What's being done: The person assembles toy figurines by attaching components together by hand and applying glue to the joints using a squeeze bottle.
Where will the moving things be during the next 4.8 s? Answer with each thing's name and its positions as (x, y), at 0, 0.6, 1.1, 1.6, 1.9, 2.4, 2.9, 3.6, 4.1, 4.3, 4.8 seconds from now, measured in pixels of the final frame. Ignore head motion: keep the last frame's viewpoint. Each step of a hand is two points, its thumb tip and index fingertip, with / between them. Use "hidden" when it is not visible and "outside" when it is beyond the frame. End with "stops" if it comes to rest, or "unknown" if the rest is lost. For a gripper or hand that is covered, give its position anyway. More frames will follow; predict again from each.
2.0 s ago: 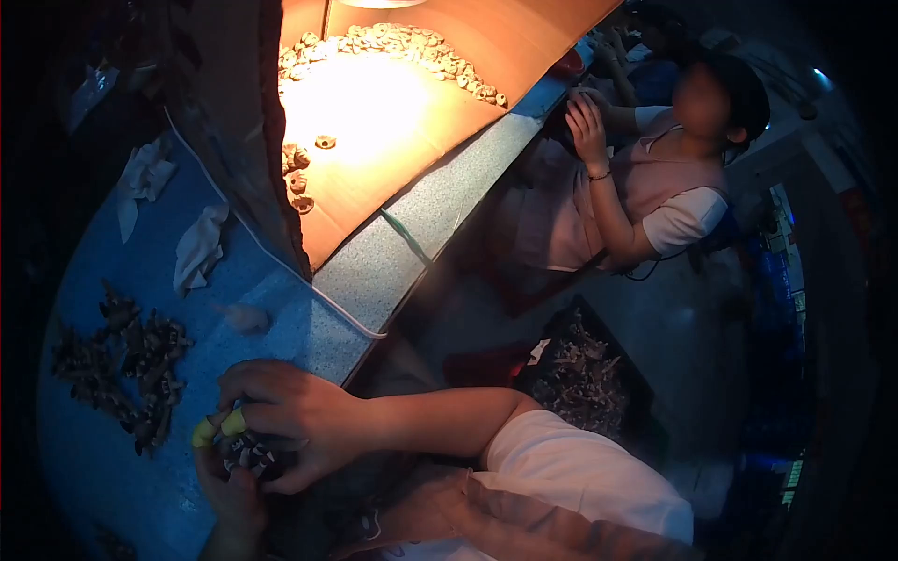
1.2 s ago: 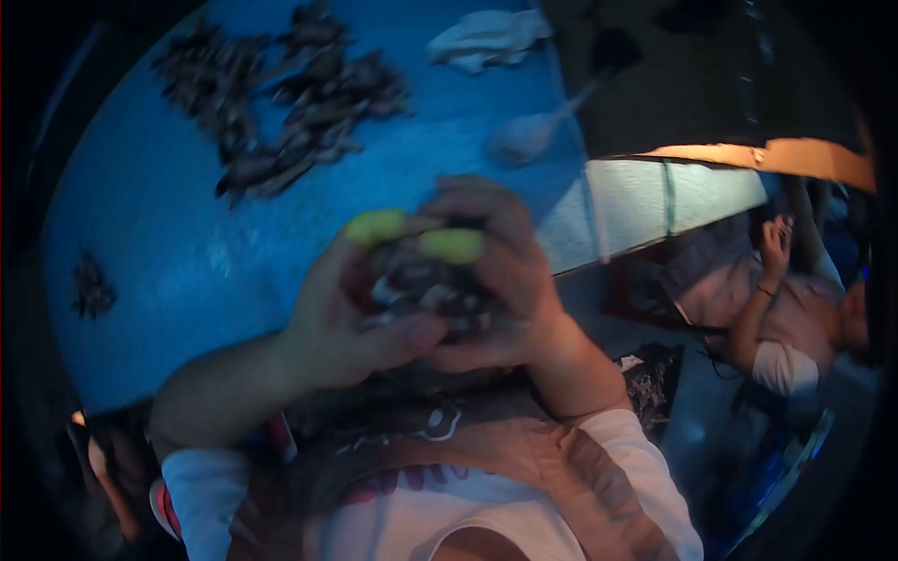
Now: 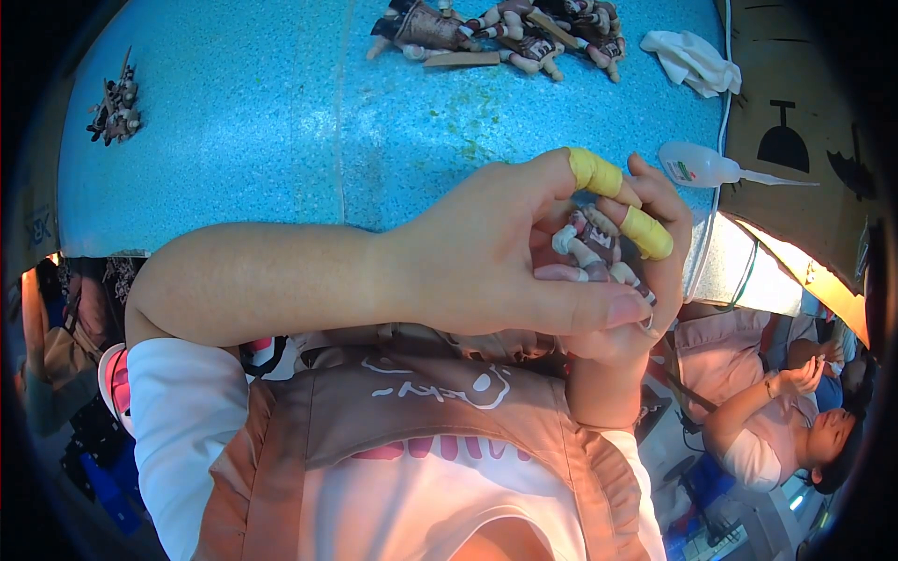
left hand: (628, 319)/(619, 211) (602, 329)/(625, 186) (594, 325)/(594, 206) (593, 331)/(596, 213) (584, 329)/(588, 213) (588, 334)/(593, 210) (596, 335)/(601, 206) (594, 328)/(598, 195) (596, 328)/(602, 198) (599, 321)/(597, 193) (604, 320)/(599, 183)
right hand: (552, 292)/(603, 206) (537, 309)/(613, 195) (550, 287)/(620, 217) (546, 287)/(617, 214) (550, 290)/(617, 216) (570, 286)/(616, 216) (574, 291)/(612, 212) (558, 301)/(617, 209) (558, 291)/(618, 208) (555, 293)/(622, 208) (553, 290)/(625, 205)

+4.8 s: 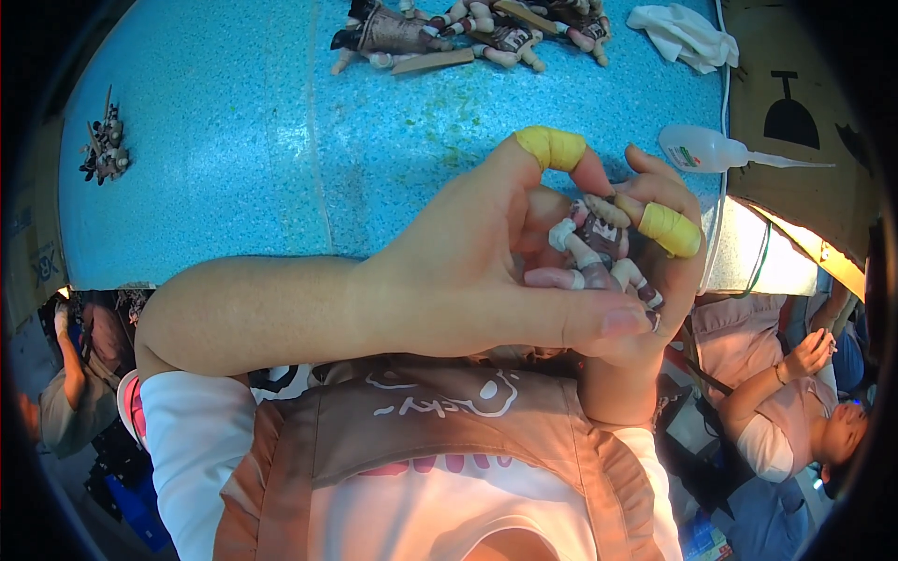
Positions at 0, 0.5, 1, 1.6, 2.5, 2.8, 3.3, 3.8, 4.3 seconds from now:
brown toy figurine with sword and beige collar: (598, 247) (608, 226) (618, 220) (606, 232) (600, 241) (601, 240) (597, 247) (597, 266) (598, 252)
left hand: (605, 334)/(595, 183) (625, 312)/(600, 166) (630, 300)/(605, 155) unknown
right hand: (552, 301)/(624, 205) (567, 264)/(630, 164) (560, 269)/(631, 164) (552, 283)/(627, 178) (546, 291)/(623, 191) (547, 288)/(622, 189) (565, 296)/(615, 192) (554, 289)/(606, 202) (564, 271)/(608, 195)

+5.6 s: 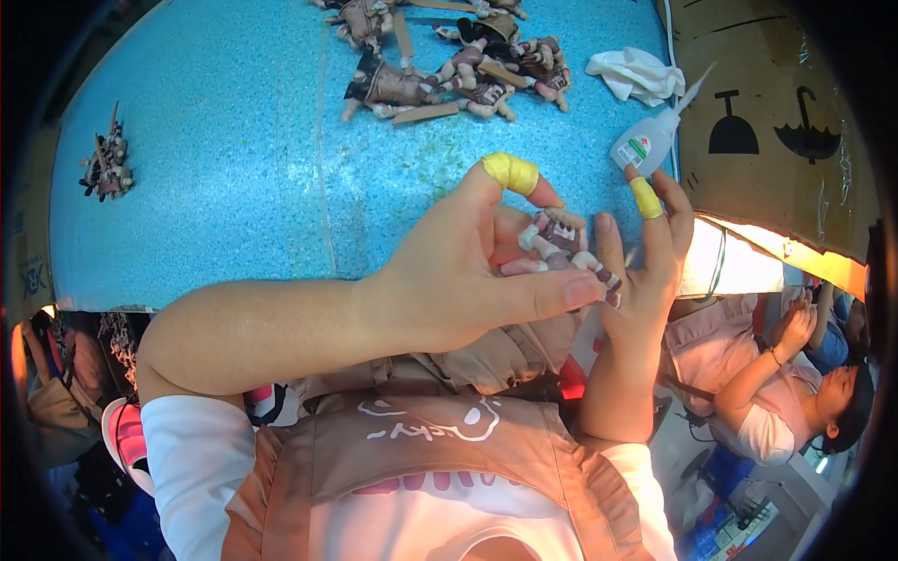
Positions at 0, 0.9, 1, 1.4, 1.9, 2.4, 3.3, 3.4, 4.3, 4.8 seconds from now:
brown toy figurine with sword and beige collar: (561, 247) (571, 234) (569, 233) (576, 232) (566, 186) (434, 201) (137, 150) stops
translucent glue squeeze bottle: (647, 143) (645, 146) (647, 146) (698, 196) (697, 226) (691, 215) (683, 212) (685, 219) (696, 222) (730, 372)
brown toy figurine with sword: (393, 87) (393, 87) (393, 87) (393, 87) (393, 87) (393, 87) (393, 87) (399, 93) (434, 124) (580, 197)
left hand: (575, 296)/(556, 198) (580, 267)/(578, 180) (579, 263)/(577, 178) (582, 241)/(588, 190) (576, 252)/(571, 124) (449, 291)/(412, 117) (272, 78)/(251, 26) (423, 99)/(424, 27) (461, 155)/(486, 92) (599, 211)/(604, 175)
right hand: (610, 218)/(633, 175) (630, 167)/(669, 138) (634, 170)/(672, 142) (704, 237)/(707, 179) (707, 238)/(688, 189) (683, 214)/(678, 183) (678, 209)/(672, 178) (675, 212)/(670, 180) (685, 215)/(698, 185) (726, 396)/(756, 344)

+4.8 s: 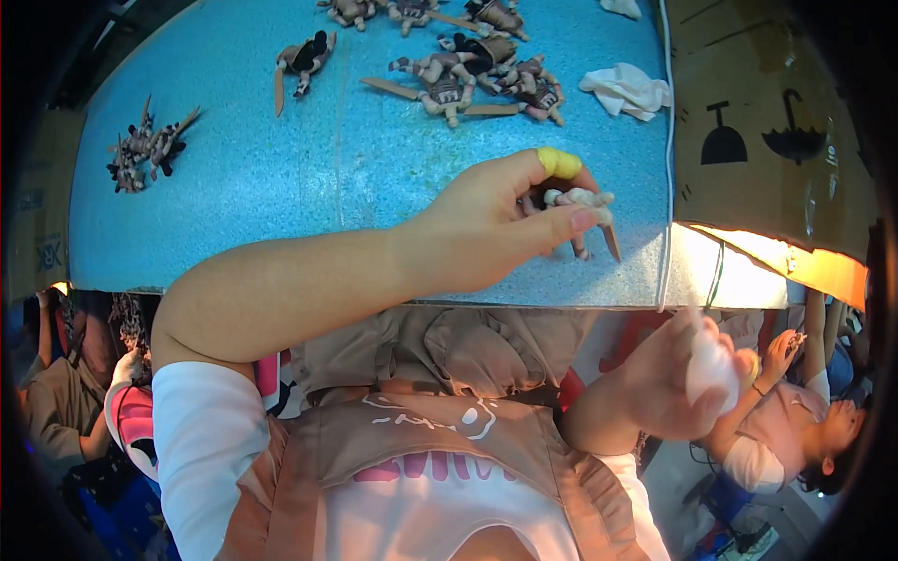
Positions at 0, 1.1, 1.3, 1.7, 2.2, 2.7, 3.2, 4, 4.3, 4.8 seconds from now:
translucent glue squeeze bottle: (711, 367) (619, 371) (616, 369) (612, 366) (715, 360) (644, 374) (641, 370) (652, 361) (656, 362) (648, 368)
left hand: (585, 218)/(594, 186) (576, 250)/(582, 198) (579, 250)/(583, 202) (577, 249)/(580, 201) (568, 241)/(579, 198) (566, 242)/(582, 200) (565, 241)/(580, 199) (572, 241)/(581, 197) (566, 240)/(576, 199) (565, 241)/(572, 199)
right hand: (714, 398)/(744, 346) (620, 400)/(649, 391) (613, 398)/(646, 386) (615, 395)/(640, 390) (729, 396)/(750, 338) (653, 403)/(691, 391) (630, 393)/(687, 393) (654, 382)/(692, 382) (663, 383)/(695, 386) (631, 388)/(682, 391)

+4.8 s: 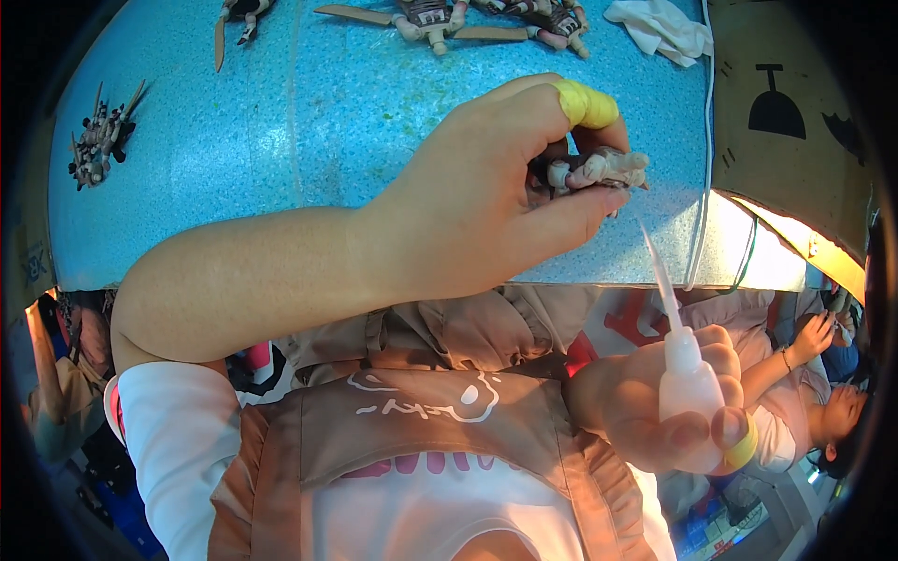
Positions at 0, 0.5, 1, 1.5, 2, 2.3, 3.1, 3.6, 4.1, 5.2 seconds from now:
translucent glue squeeze bottle: (690, 393) (764, 291) (673, 122) (679, 129) stops
brown toy figurine with sword: (592, 173) (584, 163) (490, 140) (502, 147) (571, 161) (596, 203) (614, 213) (614, 249) (611, 259) (623, 234)
small beige collar piece: hidden hidden hidden hidden (714, 255) (655, 220) (644, 228) hidden hidden (641, 206)
left hand: (592, 203)/(604, 149) (582, 199)/(598, 145) (549, 174)/(561, 126) (553, 182)/(569, 127) (570, 190)/(599, 139) (593, 235)/(632, 187) (584, 227)/(641, 193) (590, 266)/(637, 228) (575, 273)/(633, 236) (591, 290)/(623, 188)
right hand: (663, 405)/(721, 420) (746, 320)/(759, 254) (644, 136)/(677, 125) (757, 113)/(741, 121) (712, 266)/(733, 225) (652, 235)/(683, 206) (616, 247)/(648, 246) (633, 260)/(659, 236) (622, 268)/(658, 244) (579, 289)/(651, 198)

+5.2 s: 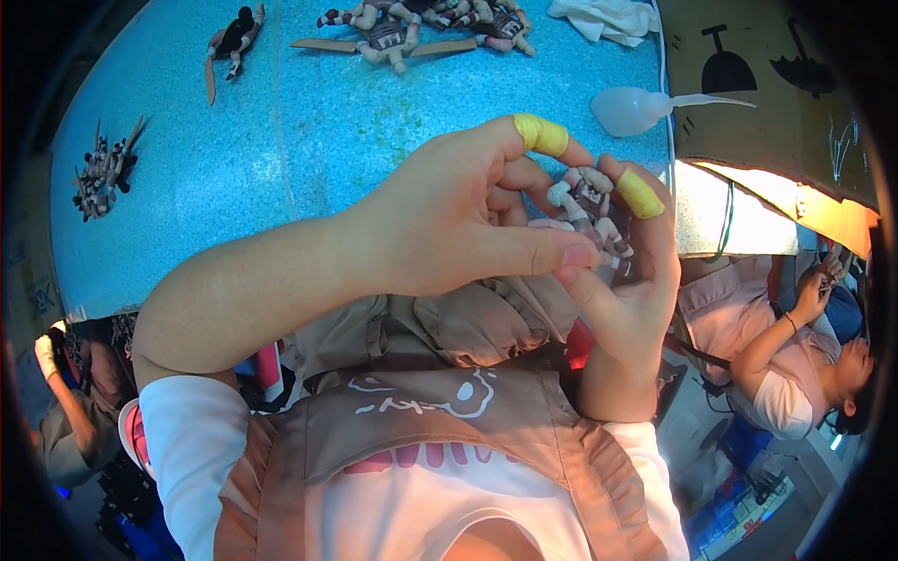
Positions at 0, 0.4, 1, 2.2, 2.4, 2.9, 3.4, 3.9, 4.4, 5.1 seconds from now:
translucent glue squeeze bottle: (629, 111) (629, 111) (629, 111) (613, 118) (622, 122) (689, 180) (672, 322) (647, 342) (639, 341) (663, 334)
brown toy figurine with sword: (586, 210) (588, 214) (567, 224) (107, 129) stops
small beige collar piece: (595, 180) (595, 184) (563, 202) hidden hidden hidden hidden hidden hidden hidden
brown toy figurine with sword: (236, 38) (236, 38) (236, 38) (236, 38) (224, 35) (551, 118) (534, 135) stops
left hand: (558, 262)/(578, 168) (571, 273)/(589, 172) (581, 225)/(598, 165) (207, 54)/(182, 24) (253, 42)/(222, 23) (536, 114)/(547, 78) (538, 163)/(539, 106) (539, 171)/(547, 117) (536, 170)/(546, 119) (531, 170)/(538, 112)
right hand: (549, 264)/(605, 172) (546, 268)/(610, 179) (604, 296)/(696, 182) (600, 123)/(621, 94) (603, 131)/(636, 97) (686, 182)/(703, 148) (691, 345)/(732, 318) (662, 362)/(692, 355) (647, 370)/(680, 360) (672, 346)/(697, 351)

